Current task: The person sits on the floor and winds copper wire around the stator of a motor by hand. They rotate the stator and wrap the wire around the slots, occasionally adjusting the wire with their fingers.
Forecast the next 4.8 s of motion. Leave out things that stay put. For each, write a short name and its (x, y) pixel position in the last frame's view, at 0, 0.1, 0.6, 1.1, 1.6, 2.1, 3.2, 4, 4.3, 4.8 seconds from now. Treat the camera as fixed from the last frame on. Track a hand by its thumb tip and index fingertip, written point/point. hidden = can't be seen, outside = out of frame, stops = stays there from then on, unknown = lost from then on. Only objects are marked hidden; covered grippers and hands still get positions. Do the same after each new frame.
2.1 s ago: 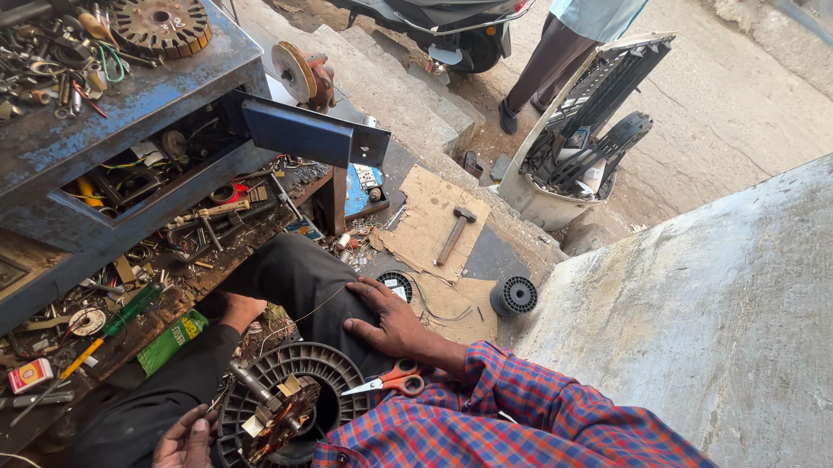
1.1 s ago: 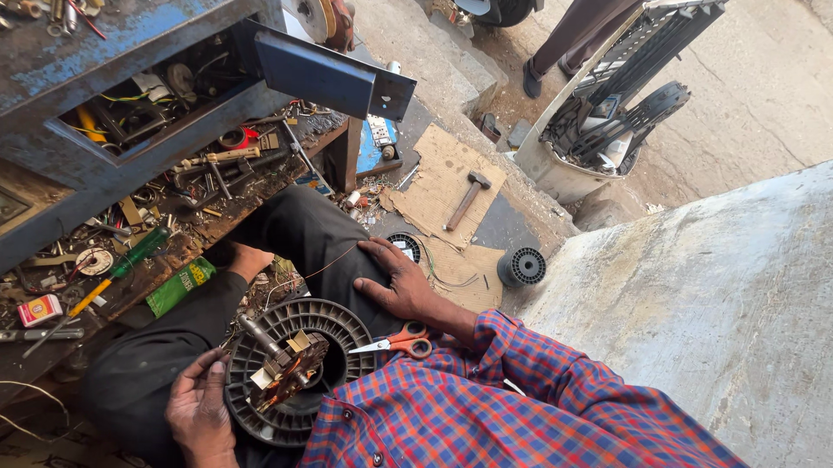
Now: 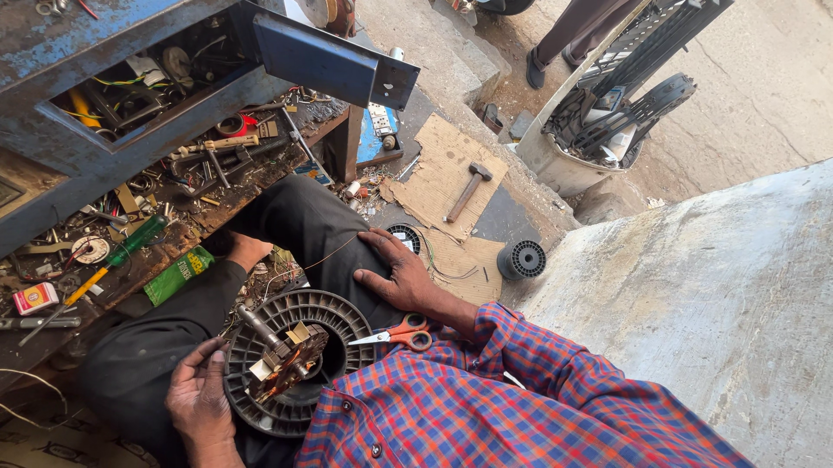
right hand: (355, 276)/(359, 232) (355, 275)/(359, 232) (357, 275)/(359, 231) (362, 290)/(376, 240) (393, 263)/(382, 249) (388, 260)/(387, 249) (304, 283)/(329, 192) (286, 267)/(286, 161) (281, 268)/(284, 162) (300, 277)/(283, 205)

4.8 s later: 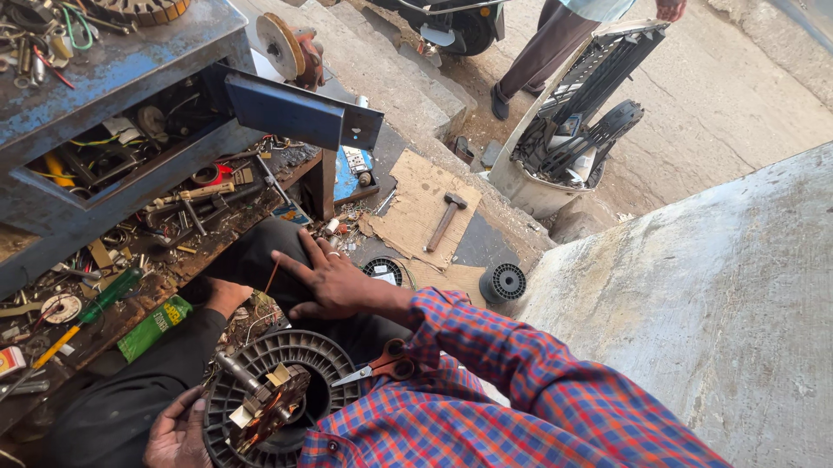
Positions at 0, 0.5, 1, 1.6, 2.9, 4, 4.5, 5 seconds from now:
motor stator with shaft and copper windings: (269, 404) (268, 406) (269, 406) (267, 406) (270, 398) (252, 406) (269, 393) (268, 384)
large black ribbed plastic spool: (282, 402) (282, 405) (284, 405) (280, 403) (244, 409) stops
thin copper wire: (271, 278) (271, 278) (271, 278) (271, 278) (264, 355) (281, 433) (242, 341) (267, 332)
left hand: (205, 390)/(196, 378) (203, 392)/(196, 380) (204, 392)/(196, 382) (203, 391)/(194, 381) (293, 404)/(288, 404) (207, 365)/(207, 358) (270, 336)/(240, 343) (290, 397)/(280, 395)
right hand: (280, 319)/(261, 249) (296, 324)/(276, 279) (293, 322)/(276, 278) (296, 320)/(279, 277) (288, 339)/(283, 335) (315, 411)/(321, 404) (270, 308)/(267, 306) (279, 312)/(284, 307)

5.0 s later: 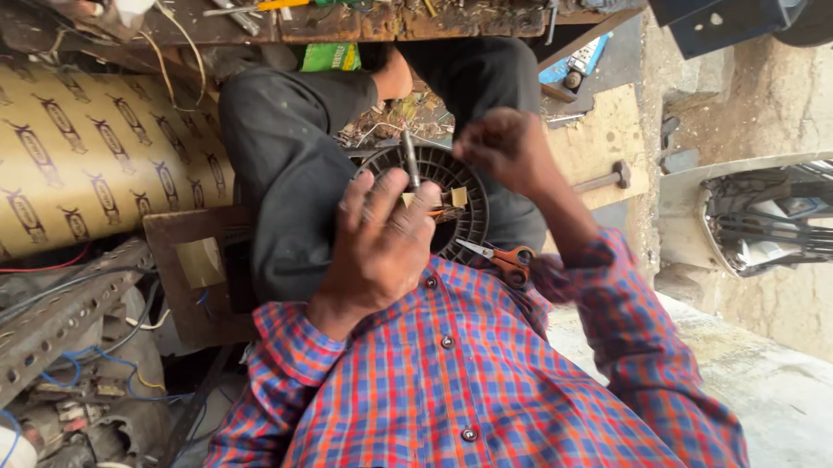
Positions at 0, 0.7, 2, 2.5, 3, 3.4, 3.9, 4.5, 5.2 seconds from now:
thin copper wire: (449, 156) (440, 151) (446, 133) (444, 159) (470, 172) (429, 233) (448, 154) (443, 155) (431, 231)
left hand: (433, 228)/(430, 220) (421, 221)/(423, 217) (418, 159)/(413, 159) (420, 216)/(423, 212) (425, 223)/(422, 208) (435, 180)/(431, 171) (448, 157)/(428, 148) (451, 166)/(418, 159) (440, 172)/(442, 164)
right hand: (461, 147)/(467, 145) (456, 157)/(458, 149) (460, 130)/(458, 124) (466, 153)/(462, 147) (474, 181)/(486, 179) (442, 242)/(455, 239) (456, 155)/(463, 156) (455, 162)/(469, 162) (448, 241)/(453, 240)

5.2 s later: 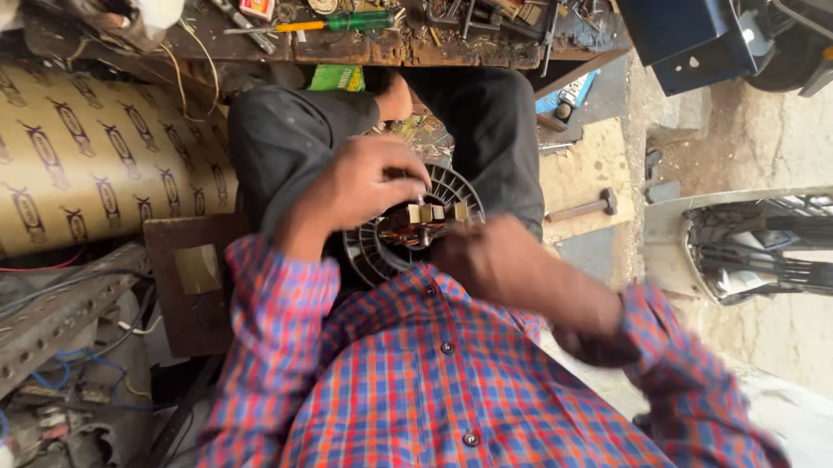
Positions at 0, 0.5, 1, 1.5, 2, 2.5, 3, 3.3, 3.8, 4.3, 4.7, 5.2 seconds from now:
motor stator with shaft and copper windings: (422, 222) (423, 223) (426, 225) (428, 220) (423, 225) (435, 225) (432, 226) (436, 220) (425, 225) (439, 221) (427, 201) (421, 201)
thin copper wire: (432, 244) (452, 151) (433, 258) (486, 294) (446, 182) (438, 167) (472, 235) (436, 180) (449, 253) (443, 163) hidden hidden
left hand: (443, 189)/(444, 181) (440, 154)/(435, 151) (423, 175)/(415, 167) (420, 229)/(439, 232) (458, 191)/(443, 178) (411, 187)/(413, 172) (428, 254)/(433, 246) (435, 245)/(435, 243) (413, 251)/(428, 243) (444, 255)/(441, 218) (445, 220)/(451, 205) (444, 210)/(447, 195)
right hand: (448, 254)/(453, 254) (473, 149)/(476, 143) (443, 269)/(444, 259) (514, 315)/(504, 316) (450, 194)/(469, 197) (452, 170)/(452, 164) (496, 259)/(495, 247) (444, 182)/(451, 175) (467, 279)/(454, 262) (446, 161)/(449, 155) (494, 174)/(505, 155) (493, 171)/(504, 153)

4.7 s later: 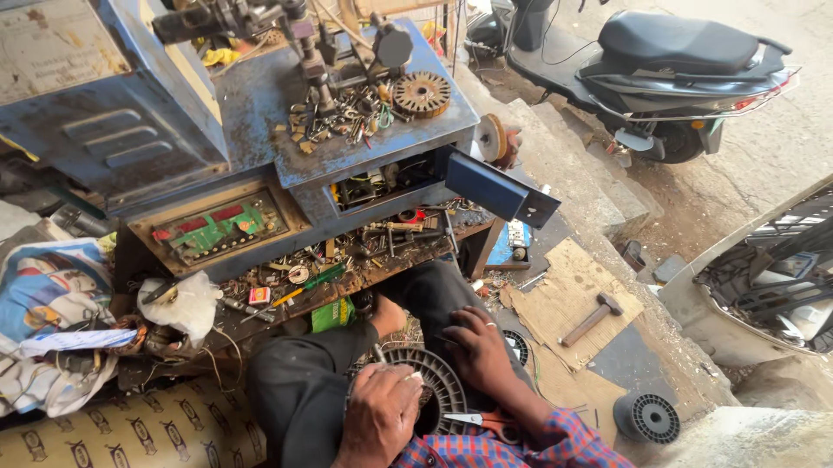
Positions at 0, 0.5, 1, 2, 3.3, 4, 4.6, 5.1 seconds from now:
motor stator with shaft and copper windings: (398, 382) (397, 384) (403, 389) (399, 396) (379, 416) (391, 402) (389, 402) (403, 405)
large black ribbed plastic spool: (410, 399) (410, 399) (410, 399) (398, 397) (382, 405) stops
thin copper wire: hidden hidden hidden (376, 353) (365, 360) (391, 373) (418, 387) (392, 342)
left hand: (419, 391)/(418, 377) (418, 383)/(414, 371) (399, 397)/(397, 381) (399, 404)/(386, 395) (362, 368)/(358, 354) (382, 411)/(376, 397) (403, 416)/(392, 398) (385, 367)/(379, 368)
right hand: (443, 338)/(441, 322) (441, 336)/(440, 321) (422, 336)/(420, 315) (368, 367)/(374, 346) (359, 374)/(357, 352) (424, 357)/(401, 339) (429, 383)/(427, 379) (409, 342)/(409, 338)

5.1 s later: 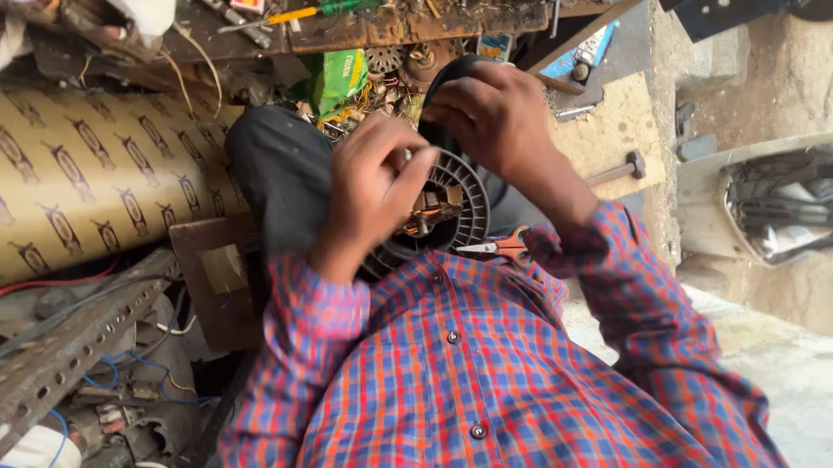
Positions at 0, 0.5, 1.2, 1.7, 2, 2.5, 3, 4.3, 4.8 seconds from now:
motor stator with shaft and copper windings: (427, 208) (425, 202) (426, 208) (426, 206) (408, 213) (425, 210) stops
thin copper wire: (427, 127) (430, 150) (435, 136) (435, 164) (422, 223) (434, 133) (424, 147) (437, 123) (460, 178)
left hand: (417, 158)/(408, 156) (410, 222)/(410, 218) (398, 166)/(392, 159) (420, 231)/(414, 229) (431, 184)/(432, 173) (434, 150)/(413, 144) (399, 189)/(396, 172) (420, 158)/(410, 157) (426, 232)/(426, 229)
right hand: (449, 134)/(452, 130) (447, 158)/(446, 150) (453, 137)/(458, 134) (454, 161)/(454, 156) (450, 222)/(445, 217) (455, 129)/(456, 128) (447, 150)/(441, 146) (450, 123)/(448, 121) (479, 180)/(476, 173)

